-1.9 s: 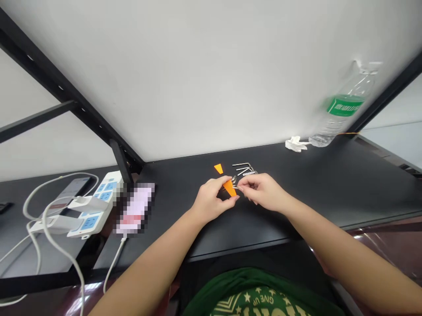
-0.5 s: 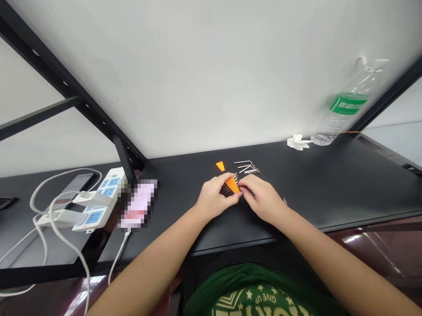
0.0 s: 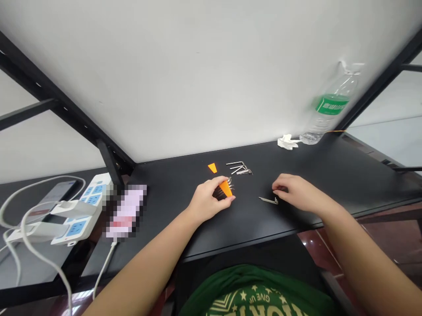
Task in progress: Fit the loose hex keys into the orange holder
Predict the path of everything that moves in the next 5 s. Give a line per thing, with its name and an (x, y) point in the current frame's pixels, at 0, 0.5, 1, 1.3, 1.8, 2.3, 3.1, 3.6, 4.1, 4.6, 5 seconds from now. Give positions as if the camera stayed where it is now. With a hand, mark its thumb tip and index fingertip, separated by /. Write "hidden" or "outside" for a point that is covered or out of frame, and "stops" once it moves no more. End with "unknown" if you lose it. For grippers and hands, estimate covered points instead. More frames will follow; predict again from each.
small silver hex key: (268, 199) (264, 202) (263, 204) (260, 195) (261, 199) (246, 195) (236, 188) (234, 184) (233, 187) (231, 189) (231, 191)
right hand: (274, 190)/(273, 194) (270, 198)/(270, 204) (273, 205)/(273, 208) (271, 204)/(270, 205) (270, 199)/(270, 203) (257, 200)/(256, 203) (245, 193)/(243, 199) (238, 187)/(235, 185) (249, 195)/(250, 196) (238, 193)/(237, 194) (237, 191)/(235, 195)

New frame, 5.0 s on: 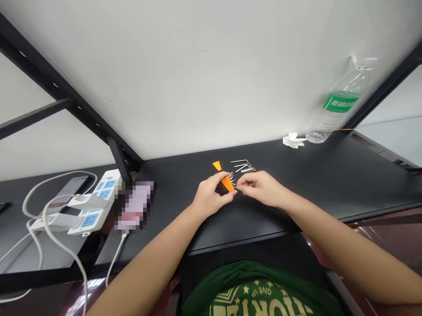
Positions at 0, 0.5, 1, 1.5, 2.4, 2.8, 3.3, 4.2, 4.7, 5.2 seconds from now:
orange hex key holder: (228, 183) (229, 185) (226, 181) (225, 182) (228, 184) (229, 185) (234, 190) (227, 180) (230, 184) (231, 193)
thin silver hex key: hidden hidden hidden hidden (255, 198) (242, 194) (244, 194) hidden hidden hidden
left hand: (233, 192)/(230, 176) (233, 193)/(232, 177) (232, 189)/(226, 173) (232, 189)/(227, 174) (234, 192)/(230, 174) (235, 193)/(232, 174) (239, 197)/(239, 179) (233, 190)/(228, 174) (234, 192)/(231, 175) (195, 193)/(193, 179)
right hand: (241, 187)/(240, 191) (238, 184)/(233, 180) (241, 185)/(232, 178) (239, 186)/(235, 188) (261, 199)/(258, 200) (250, 197)/(245, 200) (244, 191)/(246, 193) (229, 187)/(231, 173) (227, 203)/(233, 177) (240, 201)/(240, 185)

